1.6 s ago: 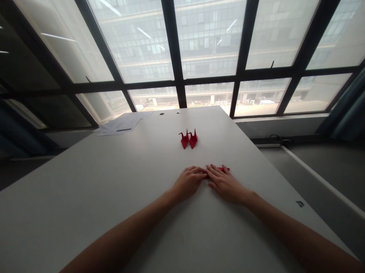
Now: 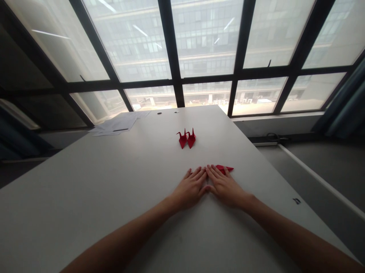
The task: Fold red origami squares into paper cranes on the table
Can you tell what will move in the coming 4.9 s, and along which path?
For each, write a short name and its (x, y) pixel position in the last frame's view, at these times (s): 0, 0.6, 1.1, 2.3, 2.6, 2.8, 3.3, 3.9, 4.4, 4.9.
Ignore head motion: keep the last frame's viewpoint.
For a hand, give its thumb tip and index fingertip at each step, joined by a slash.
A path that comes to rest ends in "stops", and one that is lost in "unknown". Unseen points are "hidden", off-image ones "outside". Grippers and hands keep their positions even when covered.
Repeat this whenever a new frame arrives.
red origami paper crane: (220, 170) (217, 170) (215, 170) (212, 164) (210, 166) (208, 169) (209, 174) (212, 169) stops
left hand: (210, 187)/(210, 170) (200, 178)/(193, 162) (210, 187)/(209, 171) (210, 180)/(214, 178) (206, 171)/(206, 167) (207, 173)/(206, 176) (208, 175)/(207, 182) (208, 178)/(207, 176) (203, 172)/(203, 173) (207, 180)/(210, 173)
right hand: (206, 185)/(206, 167) (206, 188)/(207, 168) (213, 177)/(217, 164) (213, 167)/(215, 167) (211, 171)/(212, 170) (209, 172)/(209, 171) (208, 174)/(206, 173) (213, 168)/(210, 167) stops

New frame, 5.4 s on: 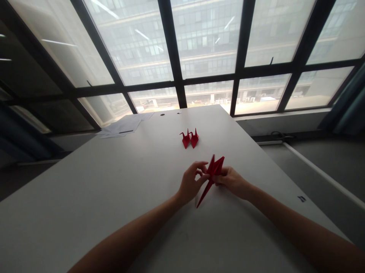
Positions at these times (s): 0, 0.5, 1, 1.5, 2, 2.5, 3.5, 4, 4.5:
red origami paper crane: (213, 171) (213, 170) (215, 178) (215, 181) (208, 167) (203, 165) (207, 167) (209, 169) (212, 173)
left hand: (210, 174)/(208, 164) (210, 173)/(207, 166) (214, 178)/(211, 179) (214, 180)/(209, 184) (208, 168)/(211, 170) (207, 170)/(207, 168) (212, 174)/(212, 175) (213, 178)/(214, 178) (215, 184)/(214, 185)
right hand: (212, 178)/(209, 177) (211, 175)/(209, 174) (214, 168)/(215, 172) (215, 166)/(218, 172) (210, 173)/(210, 173) (212, 170)/(213, 172) (218, 168)/(217, 170) (215, 166)/(214, 166) (216, 165)/(217, 165)

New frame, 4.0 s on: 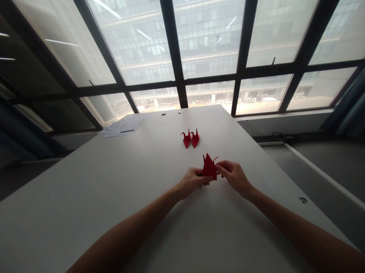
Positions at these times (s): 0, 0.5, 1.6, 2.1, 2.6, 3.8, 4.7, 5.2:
left hand: (213, 178)/(214, 178) (216, 184)/(214, 185) (212, 172)/(213, 179) (212, 171)/(213, 176) (212, 171)/(212, 175) (208, 168)/(207, 163) (208, 167)/(210, 169) (204, 165)/(206, 164)
right hand: (216, 166)/(214, 166) (217, 165)/(217, 165) (215, 166)/(216, 172) (214, 167)/(216, 175) (213, 170)/(214, 177) (212, 169)/(214, 176) (216, 167)/(211, 165) (212, 171)/(209, 170)

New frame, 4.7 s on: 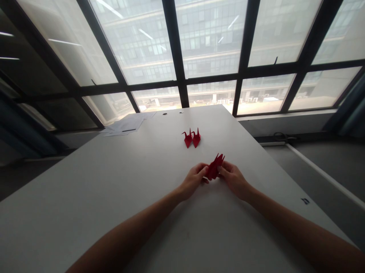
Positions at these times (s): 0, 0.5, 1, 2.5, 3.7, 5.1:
red origami paper crane: (213, 169) (213, 174) (213, 175) (206, 170) (206, 173) (206, 163)
left hand: (210, 166)/(212, 169) (206, 165)/(208, 164) (207, 168)/(207, 165) (200, 160)/(203, 160) (204, 166)/(203, 171) (200, 161)/(207, 167)
right hand: (217, 167)/(212, 165) (214, 170)/(210, 169) (212, 172)/(209, 171) (207, 167)/(205, 168) (206, 171)/(205, 172) (212, 168)/(210, 168)

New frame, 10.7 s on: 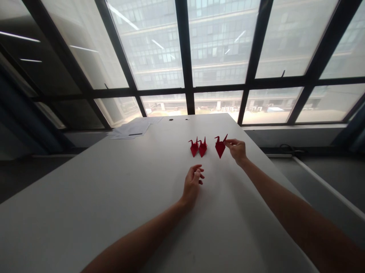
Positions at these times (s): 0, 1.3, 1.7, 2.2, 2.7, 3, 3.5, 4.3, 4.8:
red origami paper crane: (220, 147) (211, 149) stops
left hand: (200, 170)/(202, 167) (200, 171)/(203, 170) (201, 173)/(204, 170) (207, 184)/(207, 169) (209, 185)/(210, 173) (209, 185)/(210, 173) (208, 186)/(209, 174) (202, 174)/(204, 170) (186, 144)/(181, 139)
right hand: (223, 140)/(224, 141) (213, 144)/(214, 144) (226, 139)/(225, 134) (216, 175)/(214, 164) (211, 182)/(208, 172) stops

